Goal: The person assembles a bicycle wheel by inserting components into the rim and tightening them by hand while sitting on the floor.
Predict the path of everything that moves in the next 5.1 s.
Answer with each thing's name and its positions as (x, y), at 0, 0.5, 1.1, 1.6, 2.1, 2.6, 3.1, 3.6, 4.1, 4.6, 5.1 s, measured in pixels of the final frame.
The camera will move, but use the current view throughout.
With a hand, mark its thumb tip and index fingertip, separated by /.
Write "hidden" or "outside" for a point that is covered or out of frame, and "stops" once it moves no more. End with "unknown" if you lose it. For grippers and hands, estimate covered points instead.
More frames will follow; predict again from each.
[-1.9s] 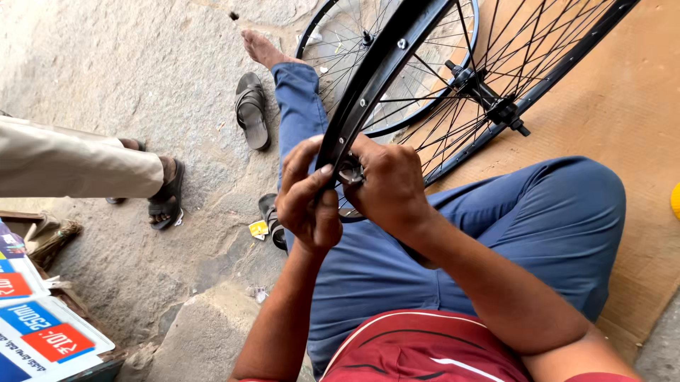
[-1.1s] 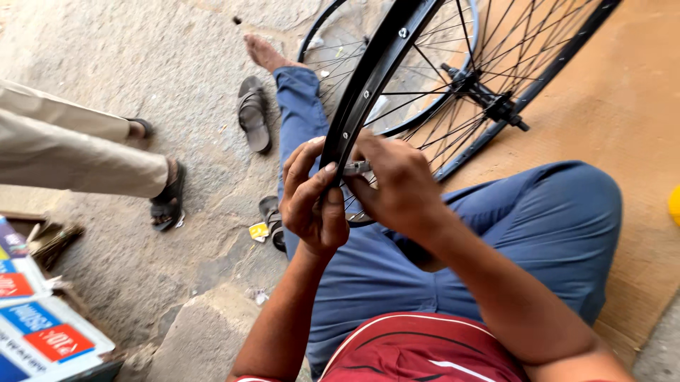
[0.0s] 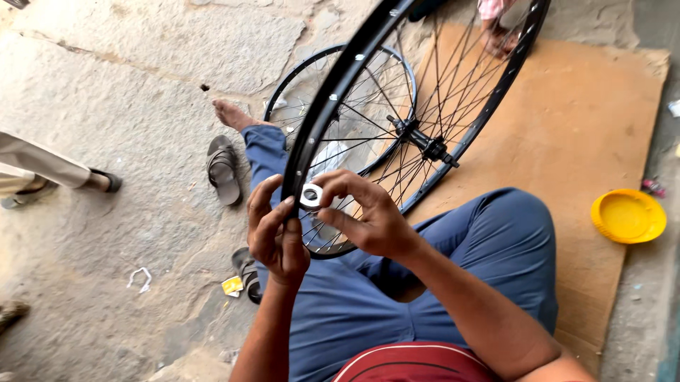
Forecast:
black spoked bicycle wheel: (419, 139) (421, 142) (421, 136) (408, 130) (408, 142) (404, 150) (410, 141) (406, 145) (401, 145) stops
round metal spoke wrench: (310, 195) (326, 201) (325, 203) (363, 187) (311, 188) (317, 197) (325, 199) (309, 199) (291, 199) (295, 206) (291, 197)
left hand: (294, 215)/(291, 198) (306, 219)/(305, 201) (307, 215)/(306, 198) (318, 211)/(308, 182) (293, 218)/(292, 186) (294, 221)/(296, 190) (294, 221)/(298, 193) (289, 221)/(289, 191) (278, 223)/(271, 190) (279, 228)/(269, 197) (278, 229)/(268, 194)
right hand: (315, 220)/(317, 199) (326, 206)/(315, 189) (317, 204)/(316, 183) (352, 196)/(363, 179) (317, 187)/(309, 186) (312, 212)/(312, 185) (302, 197)/(295, 176) (312, 209)/(304, 187) (301, 221)/(300, 200) (289, 227)/(281, 186) (295, 215)/(292, 184)

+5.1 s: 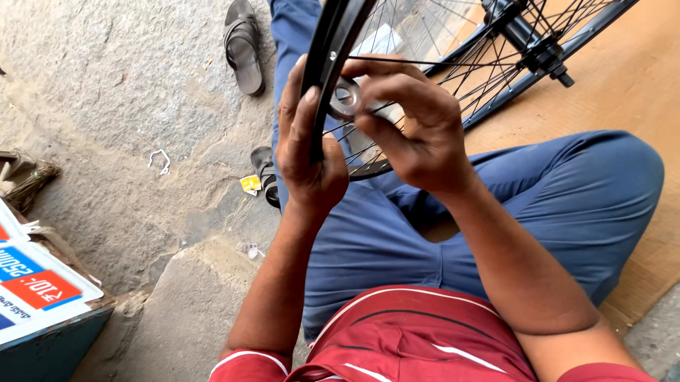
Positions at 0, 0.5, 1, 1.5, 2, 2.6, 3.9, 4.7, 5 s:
black spoked bicycle wheel: (518, 32) (521, 34) (529, 35) (535, 22) (531, 38) (528, 34) (528, 50) (521, 53) (520, 45)
round metal spoke wrench: (343, 97) (343, 96) (349, 93) (372, 70) (359, 79) (360, 83) (354, 99) (352, 107) (350, 101)
left hand: (317, 136)/(313, 88) (317, 131)/(314, 82) (318, 132)/(318, 78) (333, 121)/(327, 72) (329, 125)/(338, 63) (319, 131)/(327, 68) (316, 134)/(329, 79) stops
right hand: (346, 123)/(348, 77) (336, 118)/(339, 72) (351, 115)/(359, 87) (371, 99)/(383, 77) (374, 68)/(365, 62) (339, 108)/(355, 51) (347, 94)/(351, 65) (346, 122)/(356, 84) (345, 91)/(352, 70)

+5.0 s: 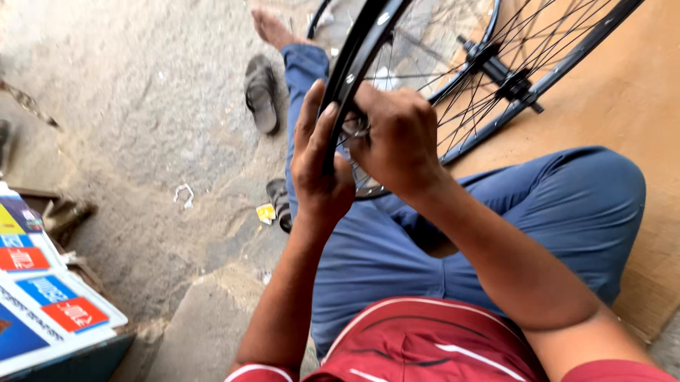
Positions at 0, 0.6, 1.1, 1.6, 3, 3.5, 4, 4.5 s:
black spoked bicycle wheel: (495, 70) (496, 59) (484, 69) (484, 73) (493, 74) (490, 75) (494, 75) (511, 60)
round metal spoke wrench: (354, 124) (382, 97) (325, 121) (332, 119) (346, 125) (345, 124) (348, 113) (350, 127)
left hand: (327, 157)/(334, 103) (341, 145)/(326, 114) (313, 151)/(302, 108) (319, 161)/(311, 115) (319, 159)/(320, 115) (319, 159)/(320, 110) (330, 150)/(324, 106) (329, 144)/(330, 128)
right hand: (349, 117)/(354, 99) (370, 119)/(380, 89) (335, 128)/(330, 124) (341, 106)/(330, 101) (340, 129)/(334, 104) (345, 140)/(347, 113) (351, 139)/(358, 116) (353, 116)/(349, 106)

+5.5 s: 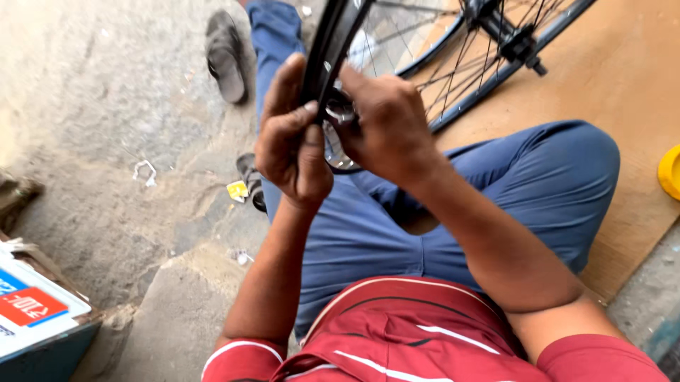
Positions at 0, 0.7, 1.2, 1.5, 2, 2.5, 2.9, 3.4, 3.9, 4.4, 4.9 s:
black spoked bicycle wheel: (497, 27) (494, 23) (488, 40) (494, 25) (506, 15) (516, 27) (511, 13) (479, 8) (416, 40) (447, 58) (470, 58)
round metal spoke wrench: (339, 108) (332, 110) (336, 118) (341, 105) (349, 99) (363, 113) (361, 106) (364, 110) (404, 83) (321, 99) (312, 120)
left hand: (305, 122)/(310, 110) (302, 125)/(305, 115) (309, 124)/(311, 114) (309, 124)/(310, 114) (318, 118)/(320, 107) (340, 121)/(337, 110) (332, 117)/(330, 108) (348, 143)/(331, 122) (326, 129)/(311, 97) (298, 133)/(285, 103) (298, 147)/(288, 111)
right hand: (334, 117)/(338, 84) (327, 109)/(336, 81) (332, 129)/(332, 92) (340, 110)/(344, 84) (354, 124)/(361, 98) (356, 139)/(354, 107) (370, 127)/(362, 100) (360, 130)/(359, 103) (385, 105)/(406, 86) (335, 93)/(329, 101) (311, 134)/(314, 109)

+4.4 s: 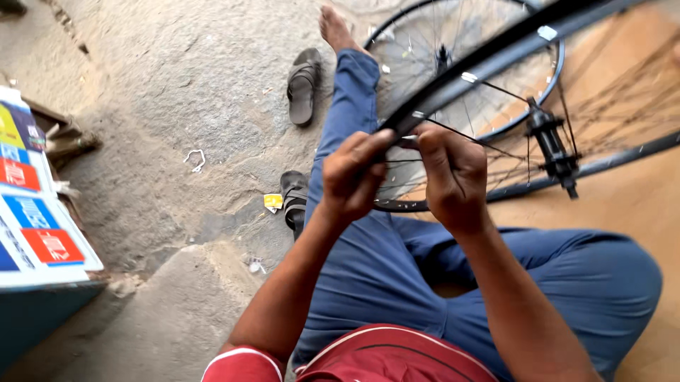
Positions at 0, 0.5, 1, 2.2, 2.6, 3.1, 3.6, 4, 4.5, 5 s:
black spoked bicycle wheel: (548, 142) (563, 148) (575, 140) (567, 128) (575, 130) (565, 142) (570, 143) (566, 140) (567, 139) (563, 133)
round metal spoke wrench: (409, 139) (410, 155) (417, 140) (410, 140) (408, 142) (410, 143) (433, 139) (420, 132) (406, 143) (420, 138)
left hand: (383, 161)/(388, 133) (384, 173)/(387, 140) (378, 167)/(380, 131) (382, 163)/(383, 129) (388, 165)/(389, 129) (387, 162)/(387, 131) (389, 163)/(388, 127) (378, 159)/(377, 122) (385, 167)/(382, 128) (388, 166)/(388, 128)
right hand: (426, 138)/(414, 143) (403, 166)/(416, 146) (412, 162)/(426, 136) (397, 140)/(410, 116) (399, 143)/(413, 127) (401, 153)/(416, 128) (424, 161)/(436, 146) (406, 152)/(425, 131) (401, 147)/(403, 136) (430, 145)/(435, 113)

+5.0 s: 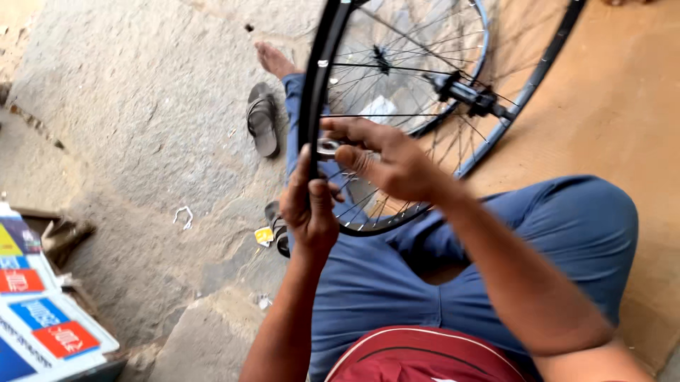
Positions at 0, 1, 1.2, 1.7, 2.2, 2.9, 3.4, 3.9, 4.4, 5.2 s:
black spoked bicycle wheel: (462, 93) (472, 92) (472, 96) (502, 85) (518, 75) (501, 87) (489, 81) (486, 103) (472, 110) (460, 111)
round metal spoke wrench: (328, 147) (333, 156) (337, 155) (353, 163) (379, 146) (390, 158) (382, 155) (375, 151) (361, 169) (364, 165)
left hand: (318, 179)/(309, 145) (320, 201)/(308, 160) (324, 197)/(310, 159) (342, 189)/(327, 149) (363, 176)/(353, 138) (380, 178)/(370, 145) (381, 178)/(374, 153) (352, 176)/(354, 141) (346, 187)/(345, 152) (344, 187)/(341, 154)
right hand: (339, 150)/(334, 121) (324, 184)/(324, 148) (332, 155)/(350, 141) (340, 155)/(352, 128) (367, 141)/(394, 129) (390, 182)/(373, 152) (411, 134)/(421, 121) (380, 133)/(375, 137) (366, 186)/(368, 166) (364, 180)/(351, 157)

